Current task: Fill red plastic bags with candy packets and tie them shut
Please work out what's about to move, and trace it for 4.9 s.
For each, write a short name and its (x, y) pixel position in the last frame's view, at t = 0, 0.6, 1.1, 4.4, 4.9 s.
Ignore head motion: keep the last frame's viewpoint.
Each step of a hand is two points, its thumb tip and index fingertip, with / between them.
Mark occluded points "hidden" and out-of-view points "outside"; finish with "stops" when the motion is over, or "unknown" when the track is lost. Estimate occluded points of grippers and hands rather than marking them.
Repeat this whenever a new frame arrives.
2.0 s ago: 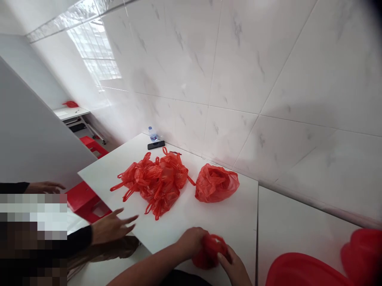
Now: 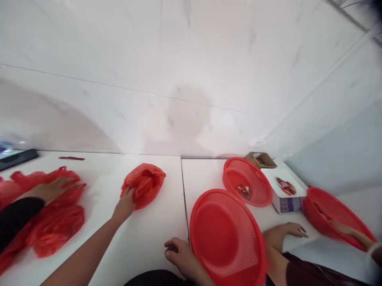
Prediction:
red plastic bag: (57, 228) (57, 228) (57, 228) outside outside
red plastic colander basket: (227, 238) (227, 238) (228, 236) (249, 200) (249, 200)
red plastic colander basket: (247, 181) (247, 181) (247, 181) hidden (205, 212)
right hand: (167, 254)/(164, 247) (199, 238)/(194, 232) (195, 245)/(198, 216) unknown

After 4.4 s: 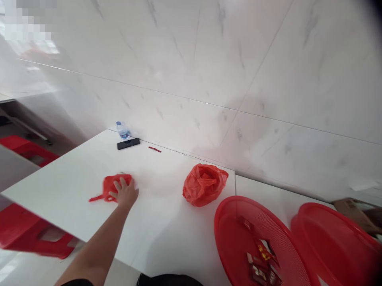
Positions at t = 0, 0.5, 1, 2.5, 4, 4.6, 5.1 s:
red plastic bag: (116, 187) (107, 179) stops
red bag stuffed with spare bags: (204, 184) (207, 182) (204, 202) (201, 170) (203, 166) stops
red plastic bag: hidden hidden hidden (220, 230) (209, 230) (207, 235) (206, 225)
red plastic colander basket: hidden (266, 249) (280, 248) stops
left hand: (138, 187)/(135, 180) (204, 197)/(206, 180) (189, 211)/(192, 211) (198, 178)/(192, 168) (196, 225)/(193, 208) (195, 236)/(193, 209) (191, 220)/(192, 223)

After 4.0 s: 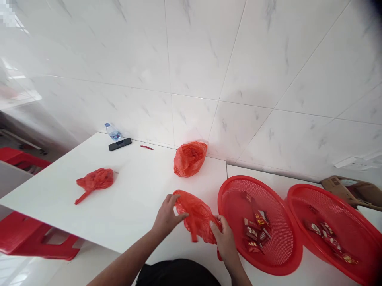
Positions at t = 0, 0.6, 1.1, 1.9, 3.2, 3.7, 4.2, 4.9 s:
red plastic bag: (196, 215) (195, 220) (193, 212) (200, 225) (191, 221) (193, 205) (196, 209) (193, 207)
left hand: (184, 212)/(181, 198) (185, 223)/(183, 199) (179, 208)/(181, 211) (183, 215)/(183, 215) (178, 188)/(176, 195) (171, 187)/(171, 190) (179, 195)/(179, 198) (182, 199)/(185, 194)
right hand: (212, 220)/(211, 219) (210, 226)/(207, 231) (209, 228)/(206, 223) (215, 211)/(211, 209) unknown

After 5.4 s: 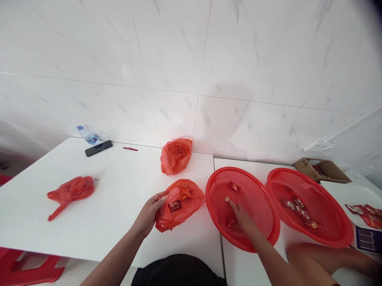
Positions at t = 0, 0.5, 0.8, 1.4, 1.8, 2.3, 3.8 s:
left hand: (168, 197)/(172, 191) (167, 197)/(171, 192) (168, 194)/(172, 190) (167, 194)/(170, 188) (167, 192)/(170, 187) (165, 193)/(168, 187) (133, 198)/(141, 179)

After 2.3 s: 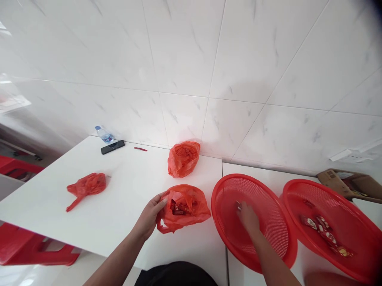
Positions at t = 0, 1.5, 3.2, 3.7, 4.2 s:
red plastic bag: (184, 207) (176, 216) (183, 243) (183, 243) (185, 231)
left hand: (169, 198)/(172, 192) (137, 202)/(146, 182) (182, 220)/(185, 222) (182, 225)/(184, 226) (160, 243)/(162, 244)
right hand: (238, 209)/(239, 207) (216, 213)/(217, 218) (196, 217)/(184, 219) (192, 224)/(184, 218) (209, 208)/(203, 206)

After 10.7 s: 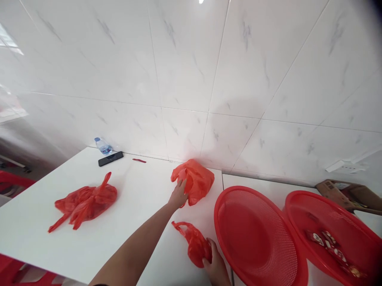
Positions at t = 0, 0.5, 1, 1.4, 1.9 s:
red bag stuffed with spare bags: (193, 180) (200, 170) stops
red plastic bag: (196, 245) (198, 245) (200, 252) (204, 263) (189, 249)
red plastic colander basket: (260, 238) (260, 238) (266, 252) (268, 252) (269, 223)
left hand: (187, 194)/(186, 181) (173, 225)/(174, 227) (170, 227)/(169, 216) (181, 267)/(186, 260) (170, 226)/(170, 233)
right hand: (206, 260)/(205, 238) (212, 252)/(212, 253) (222, 255)/(227, 268) (222, 256)/(227, 271) (232, 241)/(233, 236)

